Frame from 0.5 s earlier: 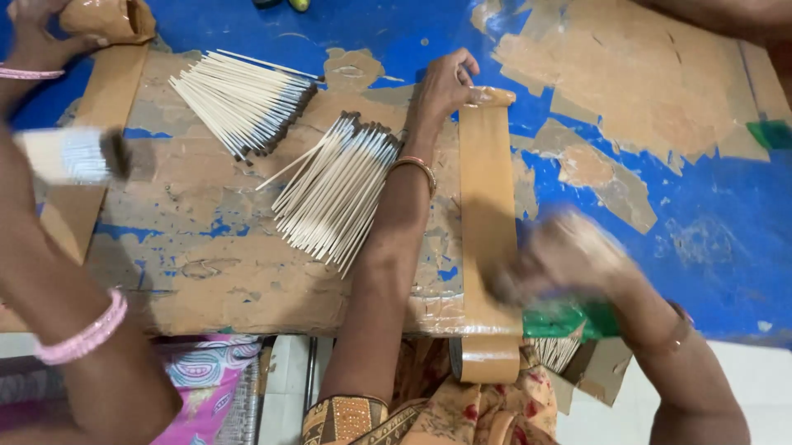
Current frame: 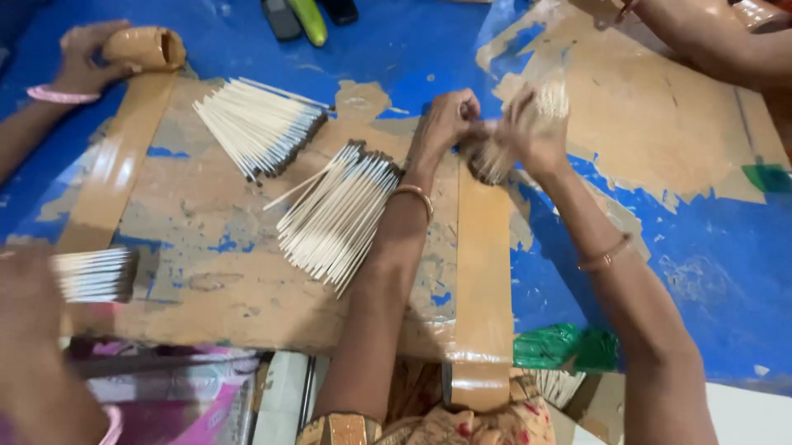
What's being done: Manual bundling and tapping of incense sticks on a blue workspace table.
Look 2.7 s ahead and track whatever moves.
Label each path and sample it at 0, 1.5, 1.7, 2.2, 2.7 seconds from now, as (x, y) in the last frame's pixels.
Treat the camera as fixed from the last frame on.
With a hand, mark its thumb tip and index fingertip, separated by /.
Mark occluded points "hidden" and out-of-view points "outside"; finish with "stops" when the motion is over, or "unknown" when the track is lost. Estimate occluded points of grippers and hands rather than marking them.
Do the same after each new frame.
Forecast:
bundle of pale dark-tipped sticks: (517, 133) (641, 221) stops
bundle of pale dark-tipped sticks: (337, 215) (351, 214) (343, 208) (495, 154) (505, 144)
left hand: (480, 130)/(476, 118) (94, 193)/(83, 166) (122, 67)/(115, 31) (483, 115)/(474, 105) (484, 129)/(486, 108)
right hand: (494, 132)/(512, 124) (343, 243)/(317, 215) (325, 220)/(313, 206) (475, 113)/(499, 93) (496, 91)/(517, 87)

